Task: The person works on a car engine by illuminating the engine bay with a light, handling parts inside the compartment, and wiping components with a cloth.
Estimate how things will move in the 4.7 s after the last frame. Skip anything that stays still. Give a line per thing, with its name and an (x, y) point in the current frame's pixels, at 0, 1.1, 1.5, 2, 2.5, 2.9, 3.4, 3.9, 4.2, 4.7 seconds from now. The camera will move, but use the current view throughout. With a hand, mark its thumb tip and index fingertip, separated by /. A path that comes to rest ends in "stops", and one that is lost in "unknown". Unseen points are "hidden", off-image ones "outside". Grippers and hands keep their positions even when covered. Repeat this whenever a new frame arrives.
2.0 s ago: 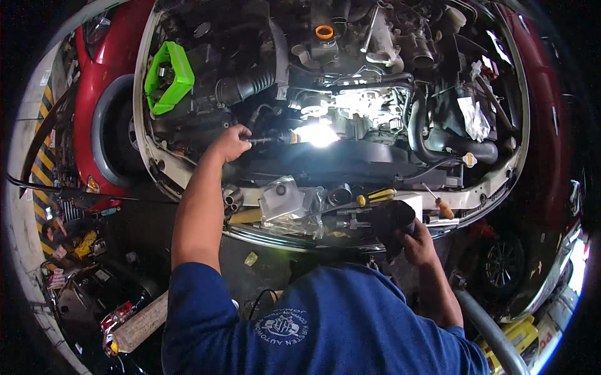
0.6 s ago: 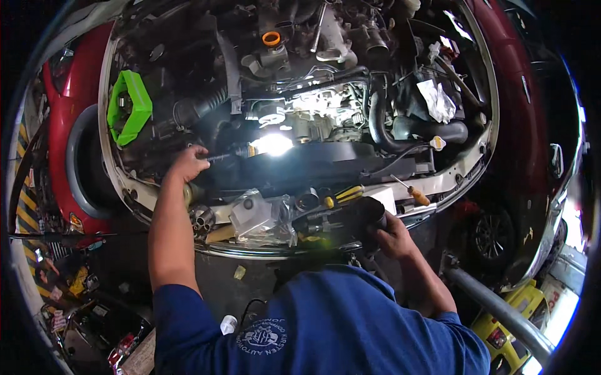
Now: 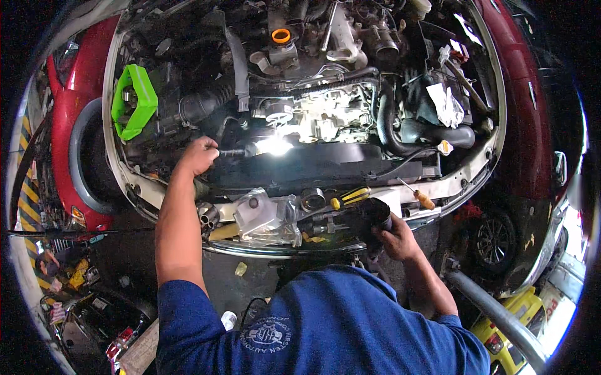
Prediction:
dark cloth rag: (372, 219) (363, 205) stops
left hand: (216, 153)/(215, 148) (206, 161)/(209, 154) (206, 165)/(209, 156) (209, 165)/(213, 156) (209, 166)/(216, 161) (208, 169)/(214, 164) (210, 169)/(211, 158) (196, 169)/(199, 160) (198, 175)/(202, 162) (207, 173)/(205, 157)
right hand: (377, 232)/(374, 218) (323, 135)/(320, 135) (314, 147)/(308, 142) (311, 137)/(310, 139) (310, 128)/(310, 129) (306, 129)/(307, 132) (303, 125)/(305, 129) (303, 133)/(304, 134) (304, 131)/(304, 133) (302, 126)/(302, 130)

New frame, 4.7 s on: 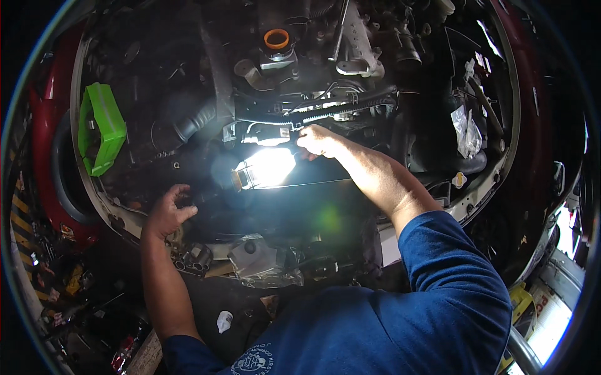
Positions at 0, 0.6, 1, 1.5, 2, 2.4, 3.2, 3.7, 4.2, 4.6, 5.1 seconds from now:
caged work light with black handle: (238, 179) (247, 175) (266, 172) (272, 171) (270, 175) stops
left hand: (194, 210)/(189, 188) (202, 202)/(197, 187) (227, 196)/(220, 181) (234, 192)/(227, 179) (231, 192)/(224, 179) (228, 192)/(221, 181) (225, 193)/(217, 181) (222, 192)/(214, 182) (223, 193)/(214, 177) (223, 192)/(215, 181) (226, 190)/(218, 182)
right hand: (298, 142)/(298, 146) (300, 145)/(301, 149) (310, 150)/(317, 153) (321, 157)/(325, 161) (315, 155)/(319, 158) (314, 151)/(319, 153) (315, 149)/(315, 156) (314, 158)/(320, 157) (312, 152)/(320, 151) (314, 154)/(316, 158) (314, 154)/(316, 160)

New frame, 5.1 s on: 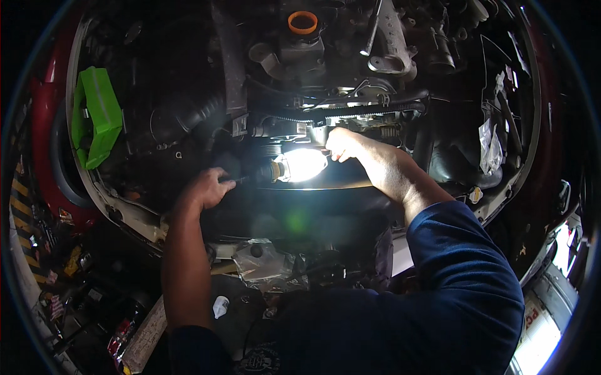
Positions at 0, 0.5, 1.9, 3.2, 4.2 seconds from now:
dark cloth rag: (383, 255) (383, 255) (383, 255) (375, 244) (369, 130)
orange-handled screwdriver: hidden hidden hidden (464, 234) (381, 139)
left hand: (232, 185)/(223, 174) (235, 182)/(224, 172) (320, 246)/(343, 224) (377, 236)/(363, 233) (367, 124)/(365, 116)
right hand: (326, 149)/(328, 154) (327, 148)/(326, 152) (406, 242)/(409, 224) (465, 236)/(469, 227) (380, 149)/(379, 134)

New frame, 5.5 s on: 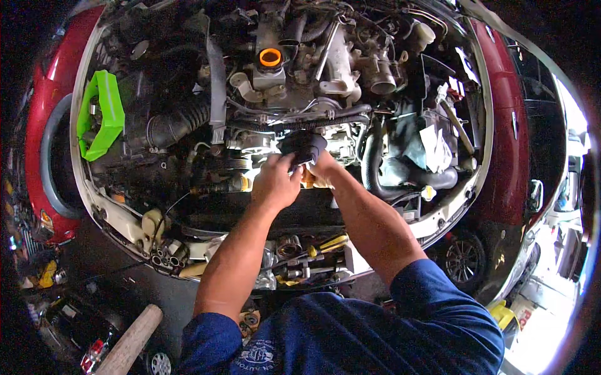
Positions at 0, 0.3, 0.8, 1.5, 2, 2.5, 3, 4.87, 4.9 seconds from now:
dark cloth rag: (302, 146) (313, 147) (339, 145) (336, 140) (334, 141) (333, 135) (316, 146) (323, 145) (322, 145)
orange-handled screwdriver: (308, 176) (312, 173) (316, 170) (328, 175) (324, 176) (334, 160) (339, 159) (335, 151) (335, 151)
left hand: (300, 170)/(290, 155) (297, 171)/(281, 150) (300, 170)/(285, 154) (318, 150)/(317, 148) (313, 144)/(311, 146) (313, 143)/(311, 143) (316, 150)/(311, 147) stops
right hand: (297, 151)/(295, 151) (301, 159)/(296, 155) (308, 139)/(303, 149) (315, 136)/(315, 155) (318, 152)/(320, 147) (326, 147)/(328, 148) (336, 167)/(342, 164) (329, 164)/(332, 158) (331, 168)/(333, 161)

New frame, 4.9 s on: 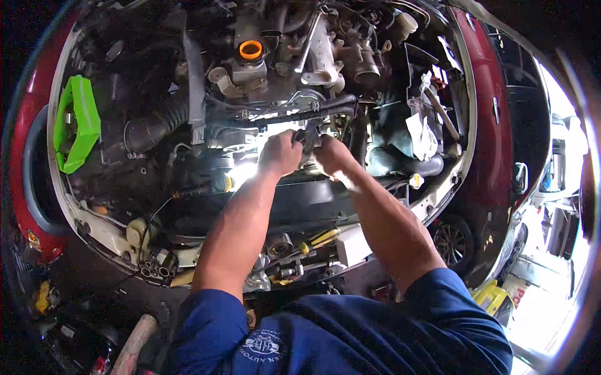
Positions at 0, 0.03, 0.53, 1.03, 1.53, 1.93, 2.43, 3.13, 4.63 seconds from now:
dark cloth rag: (307, 138) (306, 138) (305, 138) (310, 138) (312, 141) (306, 140) (308, 147) (255, 153) (259, 148)
orange-handled screwdriver: (318, 143) (319, 144) (318, 149) (331, 172) (312, 175) (307, 177) (300, 179) (308, 152) (310, 159)
left hand: (299, 142)/(296, 140) (298, 141)/(295, 139) (294, 142)/(291, 139) (310, 148)/(309, 139) (312, 151)/(309, 136) (295, 138)/(288, 135) (303, 163)/(299, 144) (244, 173)/(237, 159) (252, 172)/(242, 165)
right hand: (314, 157)/(316, 151) (315, 162)/(317, 153) (311, 159)/(314, 152) (320, 162)/(317, 163) (299, 158)/(293, 150) (293, 154)/(290, 157) (289, 165)/(285, 162) (303, 153)/(296, 144) (299, 151)/(297, 141)

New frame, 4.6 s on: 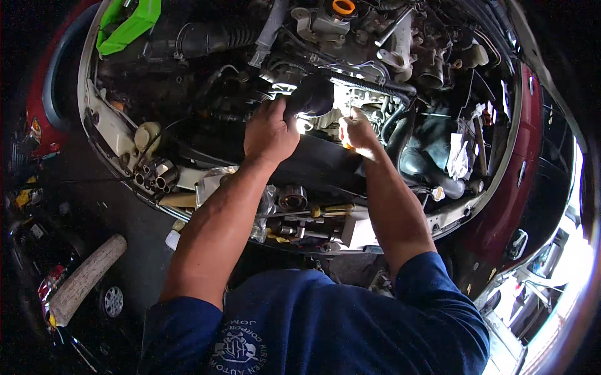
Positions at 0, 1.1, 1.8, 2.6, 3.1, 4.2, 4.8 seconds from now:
dark cloth rag: (311, 97) (354, 116) (360, 110) (359, 104) (354, 102) (352, 112) (364, 111)
orange-handled screwdriver: (348, 131) (362, 145) (361, 141) (360, 137) (362, 128) hidden hidden
left hand: (294, 117)/(287, 107) (340, 124)/(340, 115) (355, 117)/(346, 104) (353, 108)/(347, 105) (350, 105)/(345, 103) (362, 127)/(361, 101) (353, 132)/(362, 107)
right hand: (342, 119)/(342, 110) (355, 146)/(356, 142) (359, 134)/(361, 133) (356, 143)/(359, 144) (355, 132)/(361, 132) (346, 111)/(338, 105) (365, 112)/(356, 102)

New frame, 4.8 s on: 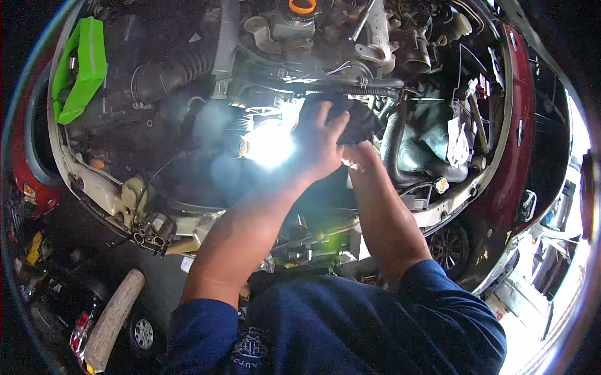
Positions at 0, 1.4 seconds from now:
left hand: (342, 143)/(347, 115) (389, 129)/(389, 124)
right hand: (351, 116)/(339, 107) (348, 131)/(353, 122)

